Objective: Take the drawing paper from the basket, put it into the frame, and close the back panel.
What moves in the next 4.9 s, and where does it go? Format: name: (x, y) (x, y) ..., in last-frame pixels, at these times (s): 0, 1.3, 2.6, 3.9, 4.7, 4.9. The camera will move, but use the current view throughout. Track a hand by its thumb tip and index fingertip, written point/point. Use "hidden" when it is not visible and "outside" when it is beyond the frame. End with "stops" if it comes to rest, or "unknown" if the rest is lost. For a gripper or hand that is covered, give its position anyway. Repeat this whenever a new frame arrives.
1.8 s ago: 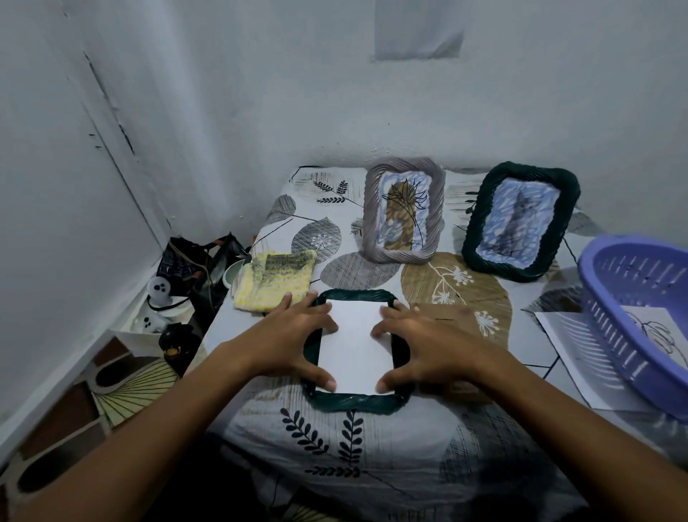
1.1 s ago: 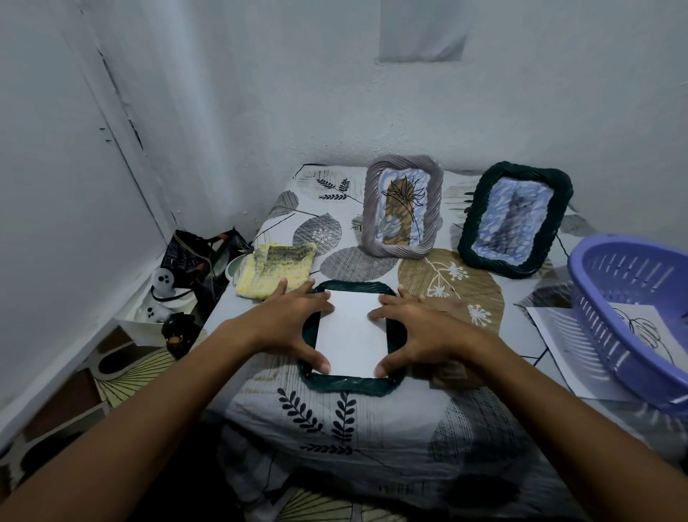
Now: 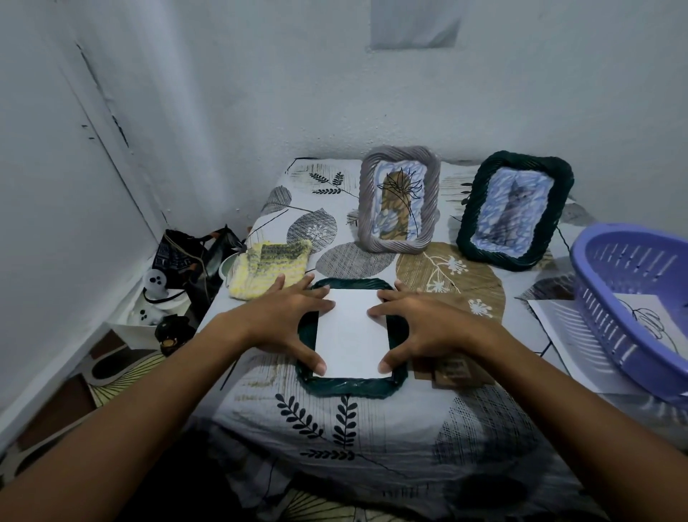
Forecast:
brown cardboard back panel: (449, 350) (461, 340) (378, 289) (351, 326) (351, 333) (351, 334)
white drawing paper: (353, 333) (386, 340) (386, 340) (386, 340) hidden hidden
left hand: (326, 369)/(336, 299) (468, 388)/(454, 346) (349, 289)/(351, 264) (326, 323)/(319, 314) (329, 327)/(320, 322) (334, 329)/(321, 320)
right hand: (376, 365)/(364, 304) (465, 337)/(466, 325) (400, 291)/(411, 264) (380, 326)/(383, 306) (374, 332)/(383, 326) (369, 333)/(379, 324)

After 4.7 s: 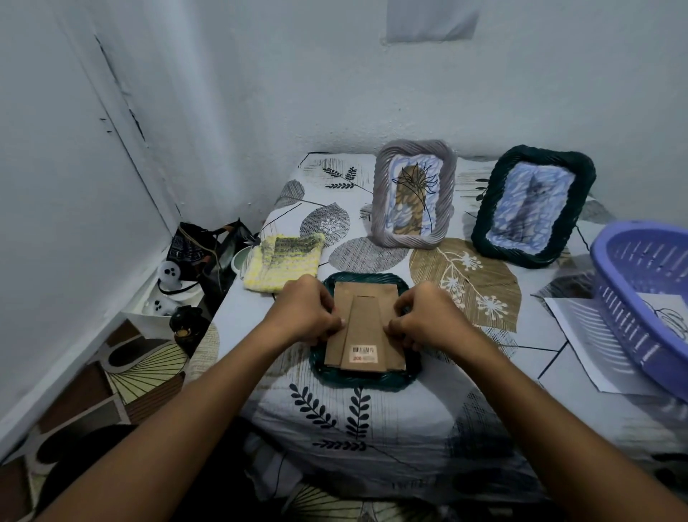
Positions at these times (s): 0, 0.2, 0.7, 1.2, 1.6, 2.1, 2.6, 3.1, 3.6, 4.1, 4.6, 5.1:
left hand: (343, 320)/(334, 315) (347, 322)/(334, 313) (349, 322)/(343, 292) (340, 363)/(348, 314) (345, 365)/(346, 319) (340, 356)/(343, 307) (337, 359)/(342, 313) (338, 350)/(344, 312) (332, 284)/(341, 277) (329, 284)/(338, 279) (336, 282)/(339, 279) (336, 280)/(339, 278)
right hand: (387, 326)/(397, 320) (383, 326)/(393, 318) (384, 323)/(390, 297) (392, 356)/(383, 312) (391, 364)/(383, 312) (396, 349)/(388, 308) (391, 353)/(386, 308) (392, 343)/(387, 314) (399, 284)/(389, 277) (401, 287)/(392, 279) (399, 287)/(394, 281) (398, 281)/(398, 283)

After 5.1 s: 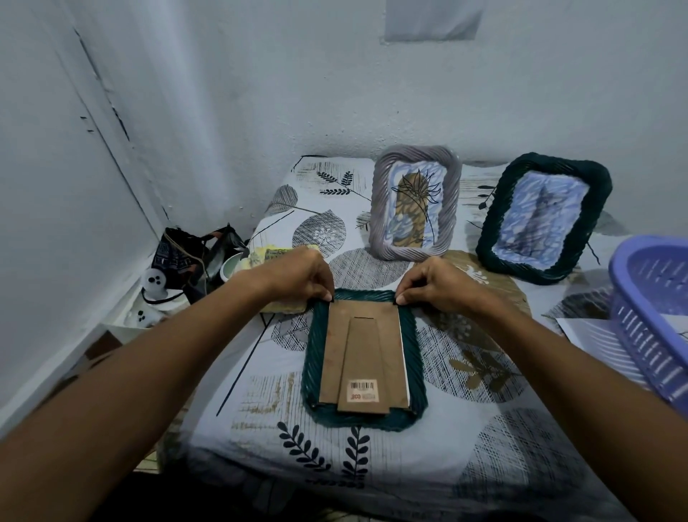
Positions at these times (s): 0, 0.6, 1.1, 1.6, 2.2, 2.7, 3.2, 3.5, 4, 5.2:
left hand: (331, 297)/(334, 295) (331, 297)/(334, 294) (329, 295)/(336, 291) (318, 374)/(316, 366) (330, 421)/(311, 384) (331, 418)/(312, 383) (329, 418)/(313, 382) (329, 417)/(316, 381) (329, 417)/(313, 385) (328, 417)/(316, 389)
right hand: (399, 300)/(399, 302) (399, 299)/(399, 300) (401, 300)/(392, 294) (409, 375)/(407, 359) (393, 427)/(414, 398) (394, 424)/(411, 398) (395, 425)/(406, 393) (395, 424)/(404, 394) (396, 428)/(409, 406) (397, 430)/(407, 405)

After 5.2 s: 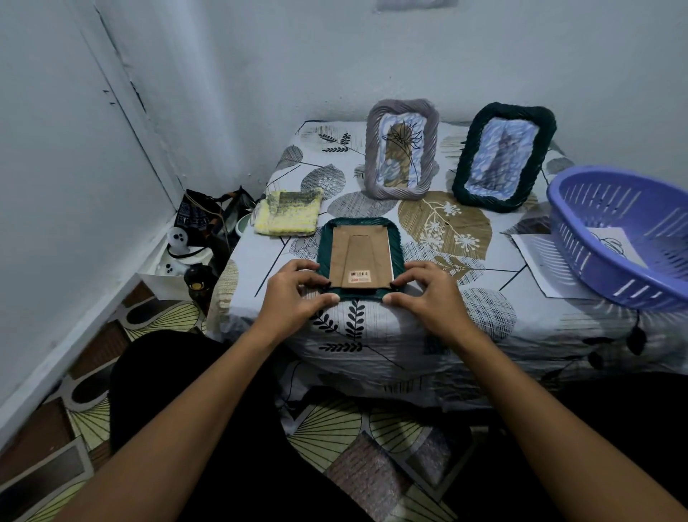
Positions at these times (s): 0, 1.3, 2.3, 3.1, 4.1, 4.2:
dark green woven picture frame: (360, 258) (360, 258) (360, 258) (360, 258) (379, 194) (384, 192)
brown cardboard back panel: (360, 256) (360, 256) (360, 256) (360, 256) (378, 195) (381, 195)
left hand: (335, 296)/(326, 280) (333, 296)/(326, 283) (322, 262)/(319, 248) (330, 264)/(315, 252) (349, 180)/(342, 174) (382, 159)/(381, 160)
right hand: (383, 299)/(391, 284) (383, 299)/(391, 286) (410, 251)/(406, 244) (401, 257)/(401, 251) (420, 190)/(420, 178) (417, 185)/(417, 173)

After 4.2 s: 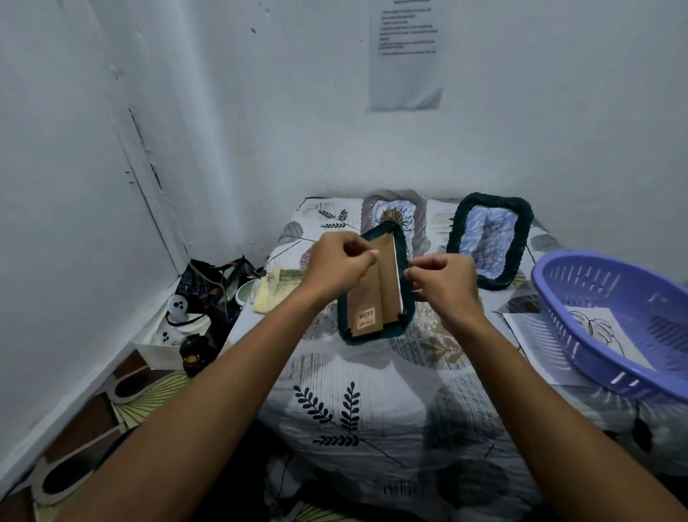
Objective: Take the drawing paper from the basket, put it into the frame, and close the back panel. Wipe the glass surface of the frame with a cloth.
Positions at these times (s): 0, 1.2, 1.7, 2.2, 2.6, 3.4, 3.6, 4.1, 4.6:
dark green woven picture frame: (376, 284) (374, 298) (366, 317) (383, 334) (390, 337) (397, 339) stops
white drawing paper: hidden (376, 296) (365, 314) (382, 329) (390, 329) stops
yellow cloth: (277, 290) (277, 290) (277, 290) (277, 290) (277, 290) (277, 290) (277, 290) (281, 281) (319, 275)
left hand: (374, 253)/(373, 253) (338, 275)/(333, 276) (325, 301)/(325, 301) (349, 332)/(344, 330) (357, 331)/(353, 331) (320, 287)/(315, 280) (274, 286)/(266, 277) (279, 292)/(265, 288) (303, 288)/(297, 283)
right hand: (408, 275)/(406, 266) (430, 287)/(421, 289) (409, 319)/(405, 313) (418, 328)/(419, 328) (425, 329)/(425, 330) (378, 290)/(377, 293) (329, 285)/(325, 282) (298, 288)/(306, 288) (336, 284)/(329, 273)

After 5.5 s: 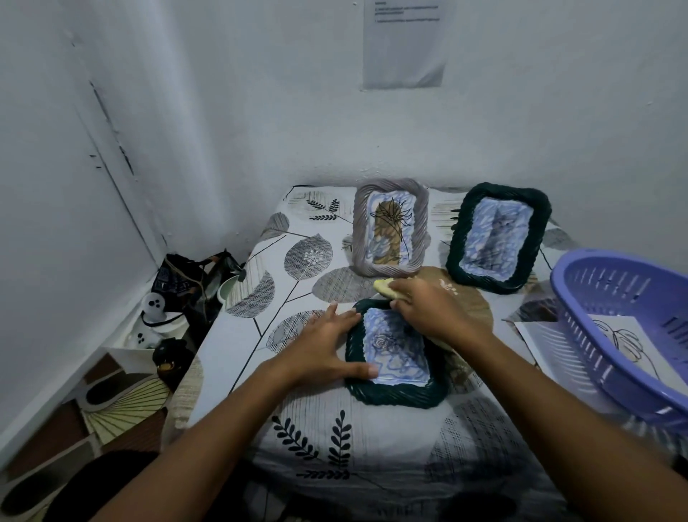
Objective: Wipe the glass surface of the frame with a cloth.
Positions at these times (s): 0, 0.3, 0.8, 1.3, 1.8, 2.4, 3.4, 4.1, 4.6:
yellow cloth: (387, 287) (419, 299) (414, 306) (414, 338) (421, 315) (408, 336) (457, 357) (447, 308) (413, 308)
left hand: (378, 372)/(359, 309) (373, 382)/(358, 313) (374, 386)/(361, 314) (373, 391)/(361, 315) (371, 391)/(361, 317) (371, 390)/(360, 315) (375, 394)/(364, 317) stops
right hand: (393, 300)/(388, 284) (377, 312)/(377, 296) (372, 326)/(372, 302) (377, 377)/(367, 347) (379, 341)/(376, 317) (366, 376)/(359, 338) (434, 393)/(411, 369) (403, 330)/(403, 308) (360, 327)/(367, 308)

